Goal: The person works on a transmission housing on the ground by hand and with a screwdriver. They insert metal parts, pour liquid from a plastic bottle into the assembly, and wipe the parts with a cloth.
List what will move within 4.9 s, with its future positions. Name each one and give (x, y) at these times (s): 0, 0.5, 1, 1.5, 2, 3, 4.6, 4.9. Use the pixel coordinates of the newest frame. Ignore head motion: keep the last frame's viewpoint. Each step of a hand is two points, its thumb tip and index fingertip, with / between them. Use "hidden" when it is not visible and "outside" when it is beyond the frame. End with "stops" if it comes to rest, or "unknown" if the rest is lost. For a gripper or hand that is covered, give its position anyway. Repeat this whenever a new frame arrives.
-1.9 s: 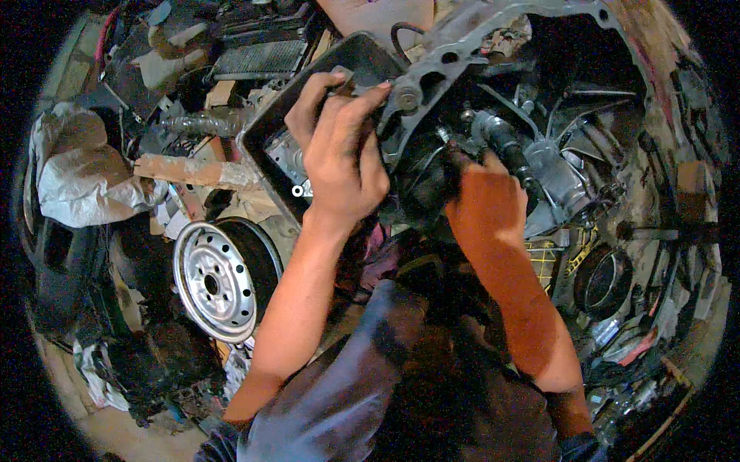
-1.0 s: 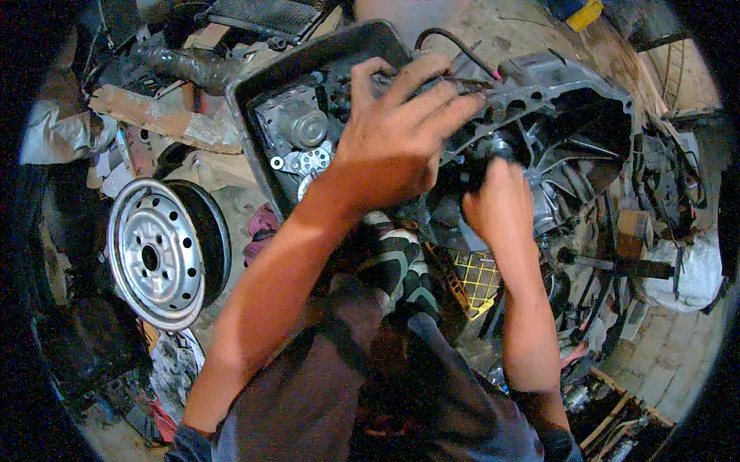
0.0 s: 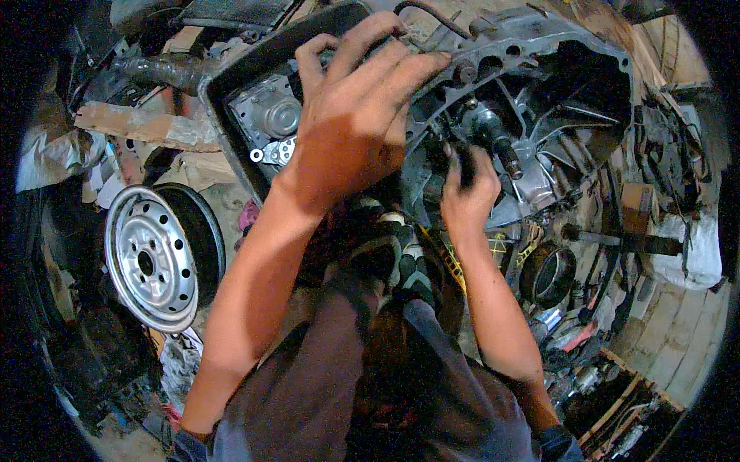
small brush with metal ferrule: (453, 146) (458, 148) (461, 151) (455, 134) (461, 152) (454, 147) (525, 148) (523, 130)
left hand: (397, 89)/(441, 61) (394, 86)/(440, 58) (400, 82)/(436, 56) (394, 81)/(434, 54) (396, 80)/(438, 55) (388, 78)/(427, 54) (406, 96)/(406, 53) (399, 96)/(413, 46)
right hand: (457, 166)/(467, 149) (466, 159)/(473, 147) (467, 168)/(476, 153) (463, 155)/(471, 141) (467, 164)/(473, 151) (463, 165)/(474, 153) (539, 157)/(542, 142) (539, 132)/(541, 118)

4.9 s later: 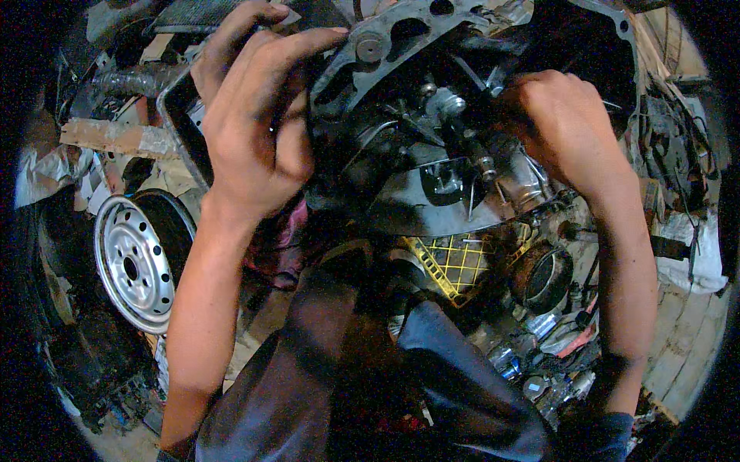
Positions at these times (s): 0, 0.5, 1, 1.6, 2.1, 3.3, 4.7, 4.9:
small brush with metal ferrule: (499, 119) (507, 189) (459, 164) (465, 172) (467, 179) (479, 170) (499, 134) (499, 128)
left hand: (306, 94)/(321, 31) (314, 93)/(327, 38) (306, 91)/(326, 33) (307, 83)/(328, 32) (297, 90)/(332, 36) (275, 86)/(306, 39) (290, 87)/(325, 38) unknown
right hand: (519, 121)/(522, 104) (524, 203)/(531, 191) (465, 184)/(463, 180) (469, 180)/(468, 174) (473, 182)/(469, 181) (467, 183)/(473, 174) (506, 143)/(506, 125) (506, 142)/(508, 117)

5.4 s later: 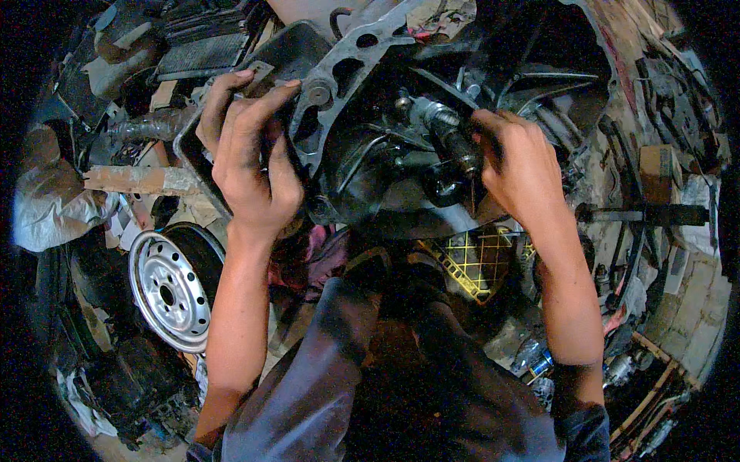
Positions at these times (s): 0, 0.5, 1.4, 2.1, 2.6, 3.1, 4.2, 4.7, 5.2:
small brush with metal ferrule: (474, 131) (479, 141) (482, 151) (497, 149) (489, 142) (503, 187) (495, 163) (504, 144) (484, 162)
left hand: (274, 131)/(291, 84) (274, 130)/(293, 85) (273, 134)/(289, 86) (274, 131)/(291, 86) (273, 130)/(291, 86) (277, 126)/(296, 83) (286, 112)/(298, 85) stops
right hand: (493, 146)/(480, 114) (494, 149)/(492, 127) (507, 152)/(505, 126) (512, 158)/(508, 133) (506, 155)/(511, 129) (512, 205)/(520, 181) (528, 176)/(520, 154) (525, 154)/(517, 131) (506, 153)/(495, 142)

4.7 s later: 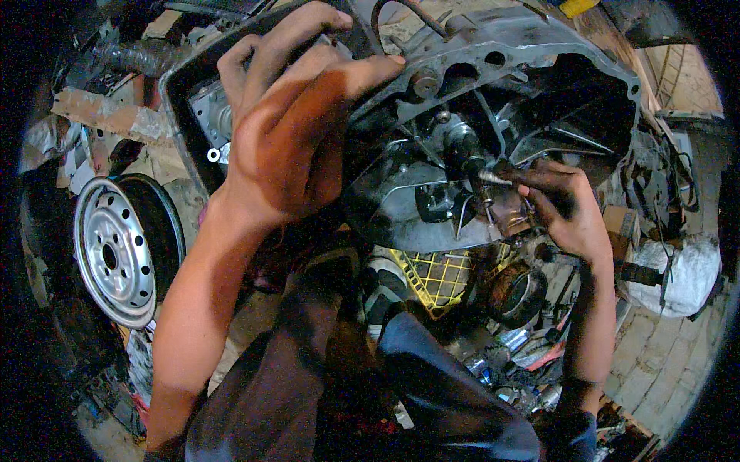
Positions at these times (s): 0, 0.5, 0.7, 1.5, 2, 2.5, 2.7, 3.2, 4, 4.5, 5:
small brush with metal ferrule: (511, 180) (492, 193) (494, 177) (509, 177) (501, 190) (477, 211) (469, 212) (450, 191) (456, 236) (438, 224) (458, 198)
left hand: (349, 83)/(379, 63) (346, 79)/(375, 60) (347, 76)/(374, 58) (337, 94)/(373, 61) (335, 98)/(369, 60) (326, 99)/(368, 58) (334, 87)/(366, 55) (315, 84)/(318, 43) (311, 87)/(305, 46) (314, 84)/(317, 42) (304, 85)/(305, 43)
right hand: (527, 195)/(526, 173) (515, 191)/(507, 178) (519, 178)/(508, 164) (512, 192)/(521, 179) (505, 198)/(502, 186) (475, 221)/(470, 209) (469, 219)/(466, 204) (444, 210)/(450, 194) (448, 257)/(456, 235) (426, 254)/(431, 244) (462, 213)/(460, 198)

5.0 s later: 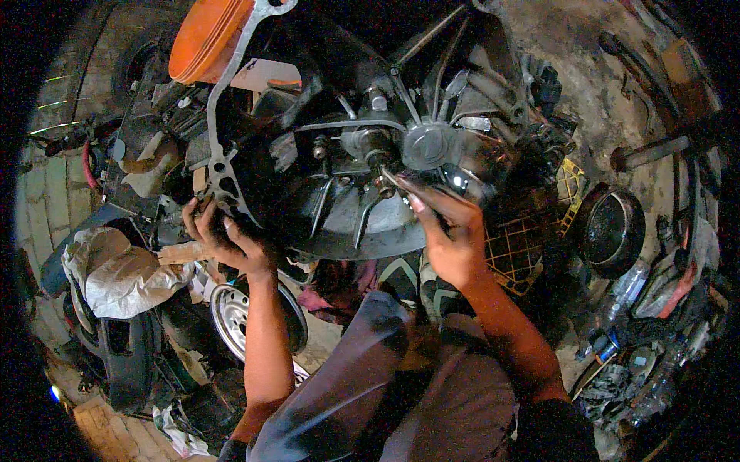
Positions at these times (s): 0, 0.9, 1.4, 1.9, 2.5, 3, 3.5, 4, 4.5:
small brush with metal ferrule: (406, 189) (388, 180) (402, 189) (440, 209) (417, 213) (457, 189) (423, 164) (420, 132) (424, 134)
left hand: (227, 218)/(215, 199) (225, 218)/(213, 201) (227, 218)/(214, 200) (226, 216)/(215, 198) (230, 213)/(221, 194) (240, 205)/(230, 189) (262, 215)/(238, 194) (263, 209)/(239, 189) (254, 212)/(236, 197)
right hand: (418, 200)/(410, 187) (409, 190)/(391, 174) (419, 197)/(405, 180) (440, 220)/(426, 204) (427, 224)/(425, 211) (470, 204)/(470, 193) (458, 154)/(415, 137) (427, 117)/(414, 109) (456, 121)/(435, 115)

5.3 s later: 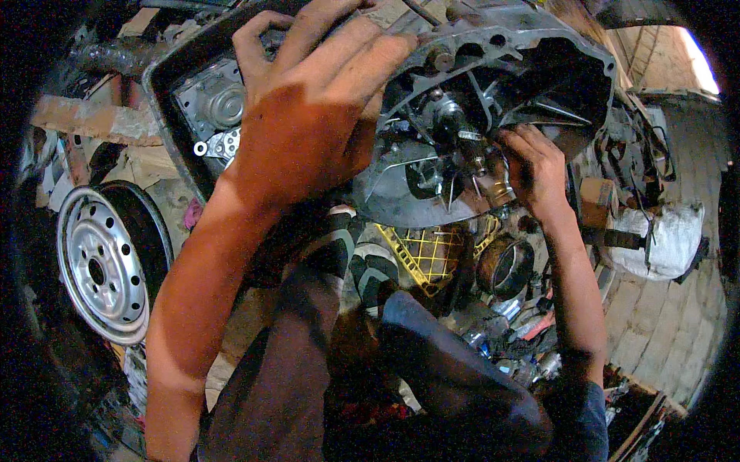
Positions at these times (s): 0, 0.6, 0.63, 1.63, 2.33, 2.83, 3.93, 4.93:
small brush with metal ferrule: (486, 139) (481, 142) (484, 149) (464, 175) (495, 190) (482, 191) (481, 140) (455, 211)
left hand: (362, 85)/(387, 52) (354, 68)/(398, 38) (355, 68)/(399, 37) (365, 75)/(393, 44) (371, 69)/(393, 39) (355, 64)/(395, 33) (361, 62)/(396, 33) (366, 64)/(400, 33)
right hand: (515, 159)/(500, 130) (494, 154)/(495, 143) (495, 159)/(496, 150) (483, 186)/(488, 175) (502, 204)/(502, 188) (486, 200)/(487, 194) (484, 145)/(495, 147) (470, 229)/(471, 210)

